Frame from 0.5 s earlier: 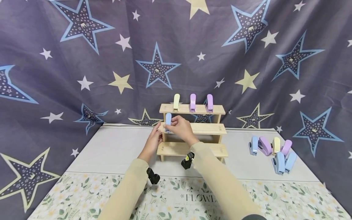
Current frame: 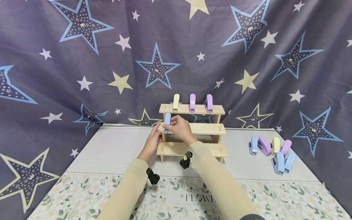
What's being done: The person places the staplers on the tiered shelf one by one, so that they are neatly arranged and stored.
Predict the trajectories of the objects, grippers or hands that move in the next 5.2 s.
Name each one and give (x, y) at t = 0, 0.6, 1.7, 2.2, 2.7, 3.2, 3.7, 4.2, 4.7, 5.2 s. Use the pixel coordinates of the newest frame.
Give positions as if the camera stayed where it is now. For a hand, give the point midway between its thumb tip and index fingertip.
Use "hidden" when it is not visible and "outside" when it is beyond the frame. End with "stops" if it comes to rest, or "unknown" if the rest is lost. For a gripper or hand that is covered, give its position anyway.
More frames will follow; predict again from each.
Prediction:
right hand: (164, 123) (165, 122) (198, 127) (221, 129) (240, 134) (249, 140) (250, 143) (250, 146) (248, 147) (245, 149)

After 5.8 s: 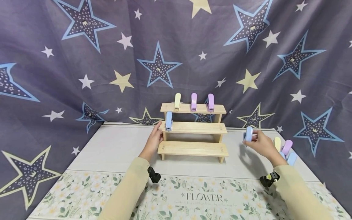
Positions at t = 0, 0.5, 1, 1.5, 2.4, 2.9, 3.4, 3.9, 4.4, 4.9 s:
light blue stapler: (248, 135) (239, 125) (219, 123) (201, 122) (184, 121) stops
right hand: (243, 136) (233, 128) (215, 125) (196, 125) (180, 123) (180, 122) (180, 121) (183, 123) (195, 125) (217, 128)

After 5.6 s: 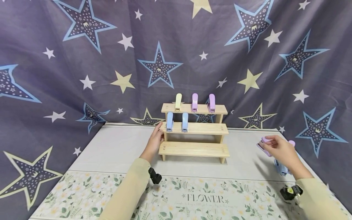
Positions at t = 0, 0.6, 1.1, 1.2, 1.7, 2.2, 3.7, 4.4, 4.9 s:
light blue stapler: (282, 167) (282, 167) (282, 164) (282, 164) (279, 164) (278, 163) (260, 145) (232, 131) (216, 126)
right hand: (259, 141) (281, 153) (281, 156) (280, 156) (275, 161) (275, 165) (256, 148) (229, 134) (213, 129)

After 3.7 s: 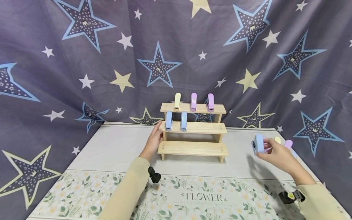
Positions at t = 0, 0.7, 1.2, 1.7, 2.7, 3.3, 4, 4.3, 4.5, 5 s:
light blue stapler: (259, 144) (231, 130) (215, 125) (205, 123) (201, 121) stops
right hand: (254, 147) (228, 133) (211, 128) (202, 125) (198, 124) (198, 123) (210, 126) (221, 130) (231, 134) (266, 146)

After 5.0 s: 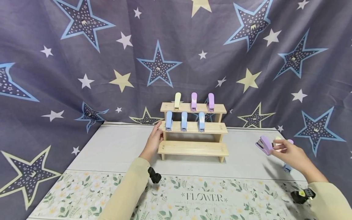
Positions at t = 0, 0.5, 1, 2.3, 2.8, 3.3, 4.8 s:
light blue stapler: (288, 167) (288, 167) (290, 161) hidden (290, 154) (275, 145) (222, 124)
right hand: (267, 145) (290, 155) (291, 157) unknown

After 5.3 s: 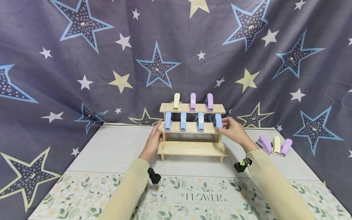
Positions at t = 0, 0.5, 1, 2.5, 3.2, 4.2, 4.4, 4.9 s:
purple stapler: (265, 145) (265, 145) (265, 145) (265, 145) (264, 145) (260, 148) (260, 148) (255, 148)
right hand: (215, 125) (214, 124) (214, 123) (261, 136) (263, 142) (257, 151) (256, 151) (252, 149)

